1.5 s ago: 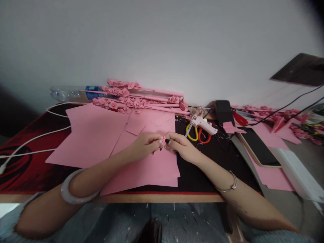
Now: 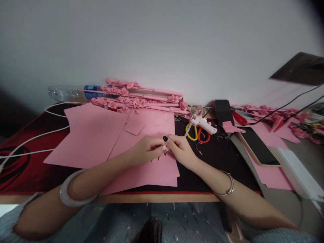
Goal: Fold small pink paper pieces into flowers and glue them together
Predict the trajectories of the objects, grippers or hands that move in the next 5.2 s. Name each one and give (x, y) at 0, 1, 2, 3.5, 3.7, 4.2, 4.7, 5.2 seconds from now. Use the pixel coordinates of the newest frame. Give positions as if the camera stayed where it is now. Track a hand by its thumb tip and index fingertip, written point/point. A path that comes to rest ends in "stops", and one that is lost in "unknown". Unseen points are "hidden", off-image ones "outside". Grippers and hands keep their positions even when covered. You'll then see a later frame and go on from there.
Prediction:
small folded pink paper flower: (166, 146) (164, 142) (165, 143) (165, 144) (165, 143) (164, 141) (163, 138) (162, 137)
left hand: (164, 148)/(162, 155) (166, 150)/(164, 152) (168, 146)/(162, 152) (164, 147)/(162, 151) (166, 147)/(163, 151) (167, 143)/(161, 150) (166, 140)/(161, 148) (164, 140)/(160, 147)
right hand: (165, 138)/(166, 151) (163, 142)/(169, 149) (165, 139)/(168, 148) (164, 138)/(167, 146) (164, 138)/(169, 146) (165, 140)/(171, 148) (166, 138)/(168, 145) (168, 138)/(160, 134)

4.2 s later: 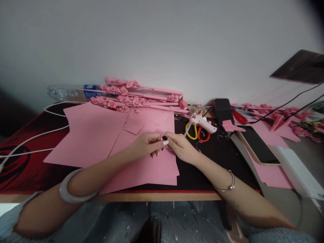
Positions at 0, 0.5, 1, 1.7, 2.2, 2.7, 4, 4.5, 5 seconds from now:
left hand: (167, 142)/(161, 149) (165, 139)/(161, 147) (164, 138)/(159, 146) (165, 143)/(160, 150) (166, 144)/(160, 151) (167, 143)/(162, 150) (167, 141)/(159, 147) (164, 138)/(160, 143) (157, 136)/(160, 139)
right hand: (164, 138)/(170, 147) (166, 137)/(167, 143) (168, 137)/(160, 133) (168, 139)/(162, 139) (167, 140)/(169, 146) (167, 139)/(170, 147) (168, 143)/(167, 147) (168, 139)/(167, 144) (167, 134)/(166, 144)

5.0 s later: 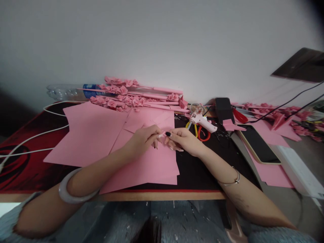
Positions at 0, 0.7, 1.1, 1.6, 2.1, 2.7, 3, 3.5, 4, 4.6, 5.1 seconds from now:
left hand: (157, 136)/(161, 138) (164, 138)/(163, 138) (163, 139)/(164, 133) (162, 140)/(164, 134) (162, 139)/(164, 134) (165, 142)/(164, 132) (162, 137)/(161, 127) (164, 138)/(163, 136) (163, 136)/(162, 134) (163, 137)/(164, 133) (164, 136)/(163, 131)
right hand: (167, 133)/(166, 143) (168, 137)/(170, 140) (167, 140)/(169, 145) (168, 140)/(169, 144) (169, 140)/(169, 144) (167, 141)/(168, 146) (169, 135)/(170, 143) (165, 140)/(167, 143) (166, 136)/(166, 134) stops

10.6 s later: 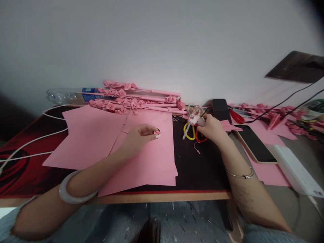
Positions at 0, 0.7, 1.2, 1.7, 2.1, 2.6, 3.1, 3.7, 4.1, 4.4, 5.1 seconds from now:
small folded pink paper flower: (156, 133) (153, 131) (155, 132) (155, 133) (155, 132) (155, 132) (156, 132) (158, 135) (160, 137) (161, 140) (160, 140)
white hot glue gun: (196, 119) (193, 120) (182, 129) (181, 128) (181, 128) (180, 129) (187, 123) (193, 118) (196, 120) stops
left hand: (161, 136)/(159, 133) (157, 133)/(154, 126) (158, 135)/(155, 127) (158, 135)/(155, 127) (157, 135)/(155, 127) (157, 135)/(155, 127) (158, 135)/(154, 128) (159, 139)/(155, 132) (162, 141)/(158, 135) stops
right hand: (198, 127)/(202, 118) (189, 128)/(187, 122) (179, 137)/(175, 130) (178, 136)/(174, 130) (178, 136)/(173, 129) (177, 137)/(173, 130) (183, 128)/(186, 128) (196, 124)/(198, 113) (172, 138)/(167, 133) (167, 142)/(164, 138) (167, 141)/(164, 139)

